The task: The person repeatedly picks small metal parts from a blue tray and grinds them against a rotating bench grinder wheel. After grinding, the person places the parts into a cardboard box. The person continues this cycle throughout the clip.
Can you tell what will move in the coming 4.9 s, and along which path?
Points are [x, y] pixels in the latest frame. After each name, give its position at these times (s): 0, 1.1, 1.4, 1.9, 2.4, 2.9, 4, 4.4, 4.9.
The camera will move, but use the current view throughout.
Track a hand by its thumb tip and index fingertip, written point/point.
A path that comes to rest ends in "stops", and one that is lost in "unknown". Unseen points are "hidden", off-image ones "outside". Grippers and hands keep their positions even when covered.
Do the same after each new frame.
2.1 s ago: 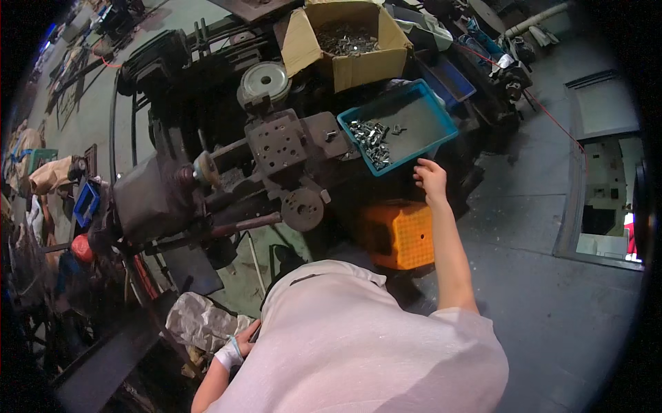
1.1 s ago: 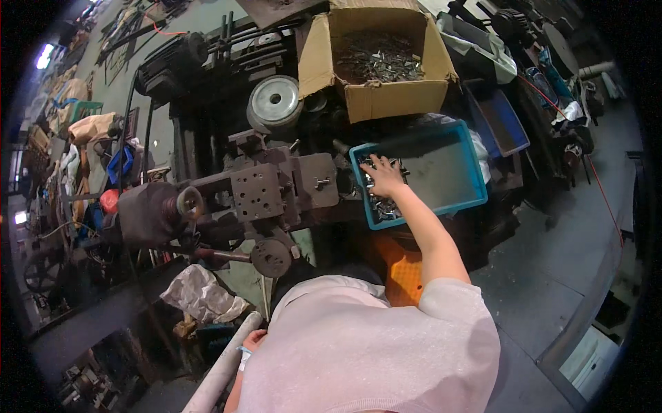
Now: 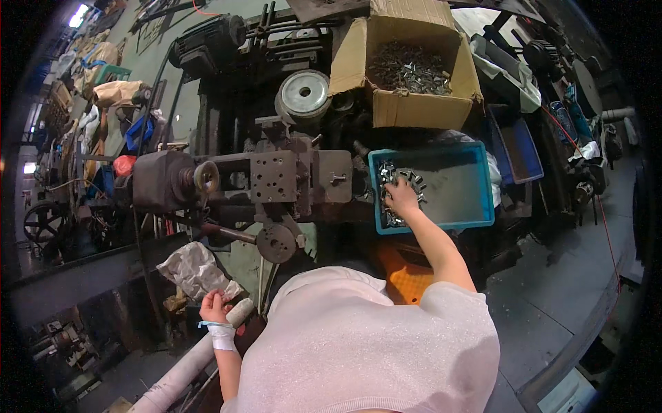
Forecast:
handful of small metal parts: [396, 192] [425, 190] [427, 191] [396, 200] [265, 256] [225, 260] hidden hidden [225, 218]
small silver metal part: hidden hidden hidden [441, 185] [286, 216] [232, 237] [231, 194] [231, 191] [227, 195]
left hand: [216, 294]/[216, 290] [425, 171]/[438, 178] [431, 169]/[437, 176] [399, 176]/[405, 192] [260, 240]/[279, 253] [227, 248]/[236, 245] [226, 197]/[230, 207] [228, 195]/[232, 203] [219, 198]/[231, 205]
right hand: [388, 197]/[387, 185] [429, 190]/[430, 187] [438, 188]/[437, 180] [447, 189]/[443, 180] [289, 223]/[288, 213] [234, 239]/[235, 234] [232, 185]/[237, 184] [233, 182]/[236, 183] [231, 185]/[231, 183]

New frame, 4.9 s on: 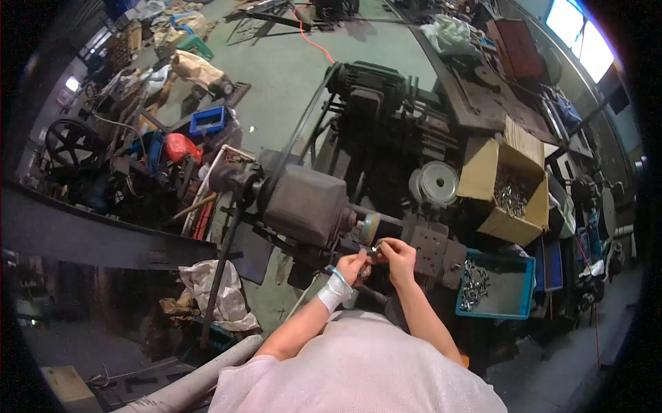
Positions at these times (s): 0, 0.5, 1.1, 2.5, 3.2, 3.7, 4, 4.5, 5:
handful of small metal parts: [363, 272] hidden hidden [359, 285] hidden hidden hidden [357, 272] [357, 272]
small silver metal part: hidden hidden hidden [372, 272] [368, 265] [371, 250] [371, 246] [372, 252] [372, 251]
left hand: [365, 251]/[371, 261] [372, 261]/[371, 268] [368, 250]/[367, 255] [364, 268]/[370, 271] [369, 270]/[369, 271] [369, 252]/[370, 259] [369, 247]/[372, 253] [362, 252]/[368, 262] [369, 255]/[369, 258]
right hand: [383, 243]/[380, 241] [379, 250]/[378, 250] [376, 240]/[376, 239] [377, 270]/[375, 267] [375, 263]/[376, 257] [376, 242]/[376, 243] [375, 238]/[374, 239] [380, 244]/[378, 243] [378, 245]/[376, 244]

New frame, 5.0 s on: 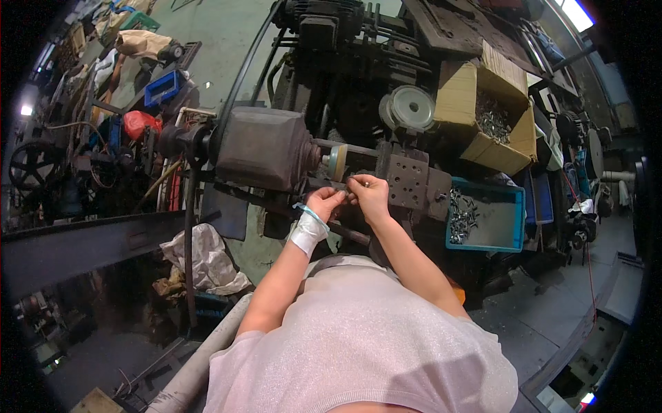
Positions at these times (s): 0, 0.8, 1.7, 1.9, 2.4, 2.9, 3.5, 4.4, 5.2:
small silver metal part: hidden hidden [339, 203] [343, 203] [344, 187] [343, 183] [347, 193] [344, 184] hidden
left hand: [343, 192]/[343, 196] [331, 195]/[338, 191] [337, 207]/[339, 202] [342, 208]/[342, 204] [343, 191]/[344, 194] [342, 185]/[342, 192] [336, 193]/[341, 199] [341, 187]/[342, 190] [330, 195]/[342, 190]
right hand: [350, 180]/[349, 179] [362, 175]/[359, 175] [349, 206]/[354, 203] [351, 199]/[353, 195] [348, 182]/[350, 181] [347, 174]/[347, 173] [352, 187]/[350, 186] [349, 175]/[347, 174] [349, 200]/[347, 201]

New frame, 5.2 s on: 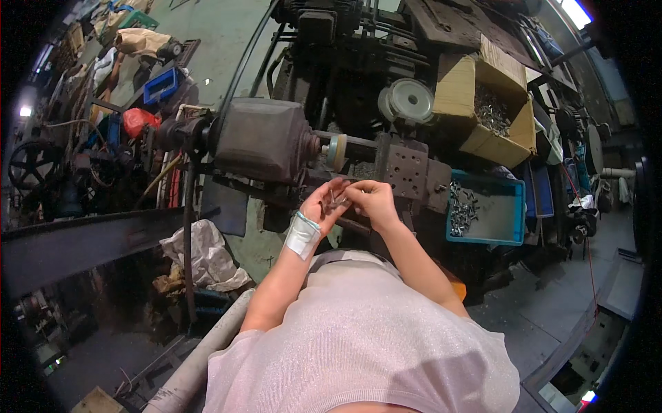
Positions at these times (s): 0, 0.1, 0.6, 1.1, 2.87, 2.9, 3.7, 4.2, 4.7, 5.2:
small silver metal part: [342, 196] [348, 191] [344, 179] [343, 175] [351, 176] [356, 179] hidden hidden hidden hidden
small silver metal part: hidden hidden hidden hidden hidden hidden [341, 192] [343, 181] stops
left hand: [330, 185]/[341, 181] [335, 193]/[340, 189] [345, 183]/[344, 185] [344, 178]/[345, 187] [331, 182]/[336, 182] [328, 183]/[335, 183] [335, 189]/[343, 188] [343, 187]/[343, 191] [344, 177]/[344, 185] [331, 182]/[339, 190]
right hand: [348, 190]/[346, 192] [355, 183]/[355, 186] [352, 172]/[351, 173] [347, 166]/[348, 166] [358, 168]/[354, 167] [363, 168]/[358, 167] [346, 190]/[346, 186] [349, 174]/[349, 176] [349, 165]/[349, 165] [352, 170]/[349, 170]

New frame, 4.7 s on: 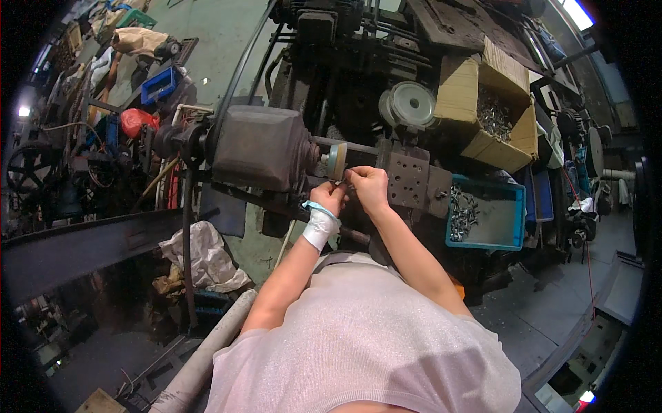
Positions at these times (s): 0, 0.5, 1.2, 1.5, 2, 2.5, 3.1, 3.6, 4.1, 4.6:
small silver metal part: hidden hidden hidden hidden [333, 210] [340, 209] [343, 185] [342, 182] [345, 192] [343, 183]
left hand: [343, 184]/[344, 192] [331, 189]/[339, 197] [341, 185]/[341, 190] [341, 183]/[341, 189] [340, 217]/[339, 193] [341, 214]/[342, 197] [341, 190]/[343, 195] [343, 185]/[344, 191] [333, 190]/[343, 196] [342, 186]/[342, 192]
right hand: [349, 172]/[349, 172] [352, 178]/[349, 177] [348, 173]/[348, 173] [347, 172]/[347, 172] [362, 188]/[359, 189] [348, 204]/[347, 202] [348, 178]/[347, 177] [348, 172]/[348, 172] [351, 185]/[347, 181] [349, 175]/[348, 174]

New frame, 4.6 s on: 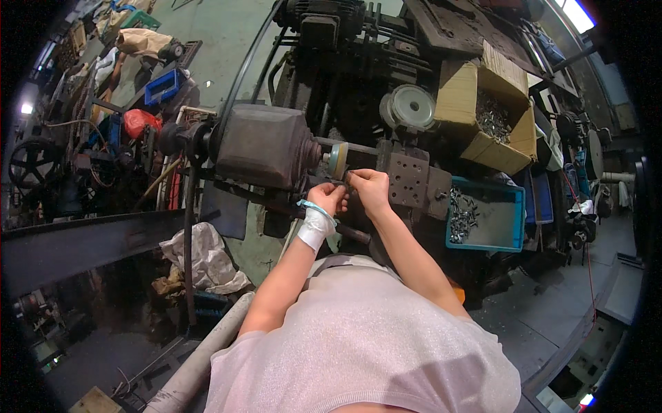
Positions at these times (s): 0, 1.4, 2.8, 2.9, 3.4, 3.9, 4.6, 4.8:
handful of small metal parts: hidden hidden [459, 214] [458, 213] [459, 213] [465, 220] [481, 223] [469, 211]
left hand: [343, 186]/[344, 192] [334, 207]/[338, 213] [336, 213]/[340, 217] [334, 214]/[338, 218] [335, 211]/[339, 215] [330, 211]/[334, 215] [345, 208]/[349, 212] [383, 206]/[389, 214]
right hand: [350, 175]/[349, 175] [515, 150]/[519, 152] [452, 226]/[459, 216] [451, 228]/[459, 215] [451, 227]/[454, 217] [463, 218]/[466, 215] [493, 215]/[487, 214] [475, 207]/[473, 199]

